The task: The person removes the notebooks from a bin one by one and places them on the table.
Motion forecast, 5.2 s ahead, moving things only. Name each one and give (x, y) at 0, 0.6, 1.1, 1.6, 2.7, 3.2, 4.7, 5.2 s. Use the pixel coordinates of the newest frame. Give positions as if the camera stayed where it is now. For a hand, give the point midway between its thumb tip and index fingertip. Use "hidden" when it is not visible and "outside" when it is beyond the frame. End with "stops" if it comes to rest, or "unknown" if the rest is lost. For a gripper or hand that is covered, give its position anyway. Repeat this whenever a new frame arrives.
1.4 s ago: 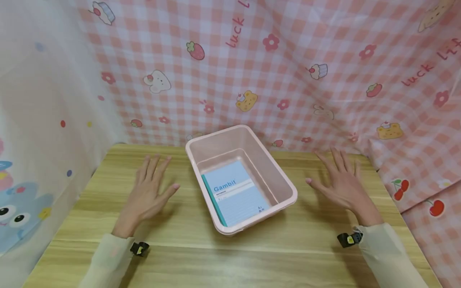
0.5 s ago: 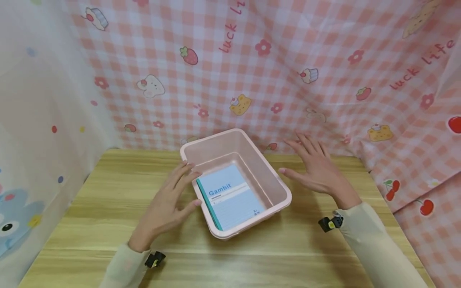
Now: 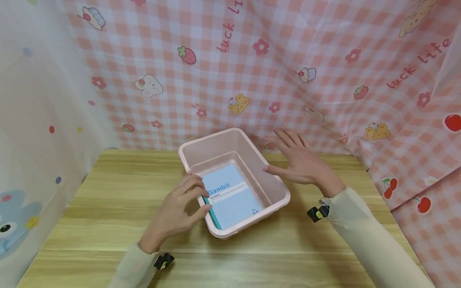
light blue Gambit notebook: (228, 195) (228, 195) (228, 195) (228, 195) (228, 195) (228, 197) (230, 191) (230, 184)
right hand: (262, 152) (241, 147) (224, 144) (212, 153) (203, 181) (203, 183) (203, 171) (200, 157)

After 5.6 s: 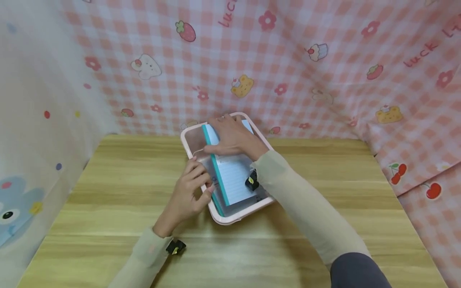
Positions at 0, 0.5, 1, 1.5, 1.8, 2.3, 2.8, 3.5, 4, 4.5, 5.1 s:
light blue Gambit notebook: (235, 162) (237, 152) (249, 144) (269, 133) (285, 132) (313, 137) (316, 152) (309, 164) (304, 166) stops
right hand: (205, 136) (207, 125) (216, 114) (235, 102) (255, 103) (281, 106) (286, 125) (282, 137) (278, 143) (277, 145) (276, 140)

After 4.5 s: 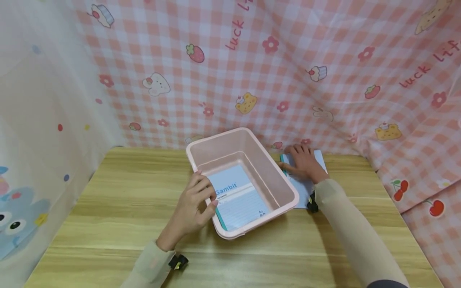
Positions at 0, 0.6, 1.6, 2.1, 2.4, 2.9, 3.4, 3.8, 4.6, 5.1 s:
right hand: (279, 158) (279, 153) (268, 131) (250, 131) (236, 135) (218, 148) (215, 160) (209, 169) (210, 184) (213, 185)

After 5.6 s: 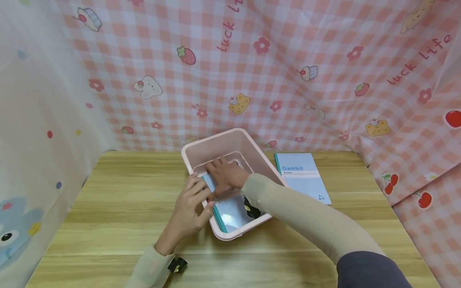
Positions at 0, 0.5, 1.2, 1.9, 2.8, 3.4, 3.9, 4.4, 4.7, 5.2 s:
light blue Gambit notebook: (232, 197) (232, 196) (234, 194) (236, 187) (239, 171) (258, 153) (279, 143) (311, 148) (326, 156) (347, 167)
right hand: (208, 183) (209, 181) (204, 178) (203, 165) (208, 148) (223, 124) (245, 115) (278, 122) (292, 128) (312, 138)

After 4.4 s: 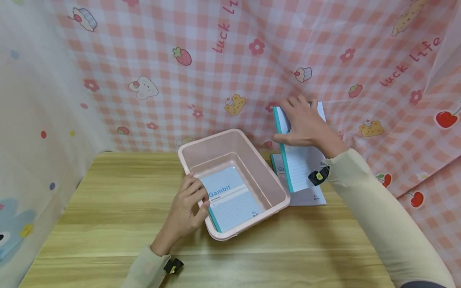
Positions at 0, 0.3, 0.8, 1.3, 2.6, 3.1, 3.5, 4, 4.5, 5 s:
light blue Gambit notebook: (305, 148) (320, 156) (342, 167) (347, 174) (338, 181) stops
right hand: (273, 123) (287, 129) (308, 138) (314, 150) (305, 156) (302, 155) (299, 155) (290, 149) (280, 143) (266, 137)

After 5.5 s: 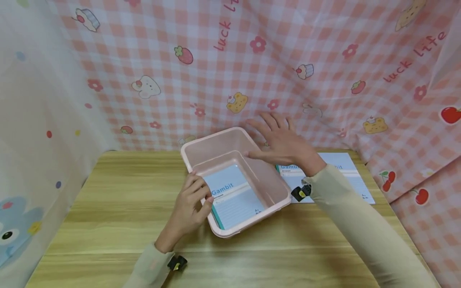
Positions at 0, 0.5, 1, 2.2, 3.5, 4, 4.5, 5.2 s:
light blue Gambit notebook: (232, 196) (232, 196) (232, 196) (232, 196) (232, 197) (234, 194) (236, 192) (236, 185)
right hand: (244, 137) (224, 144) (214, 153) (207, 173) (209, 178) (206, 175) (209, 176) (206, 163)

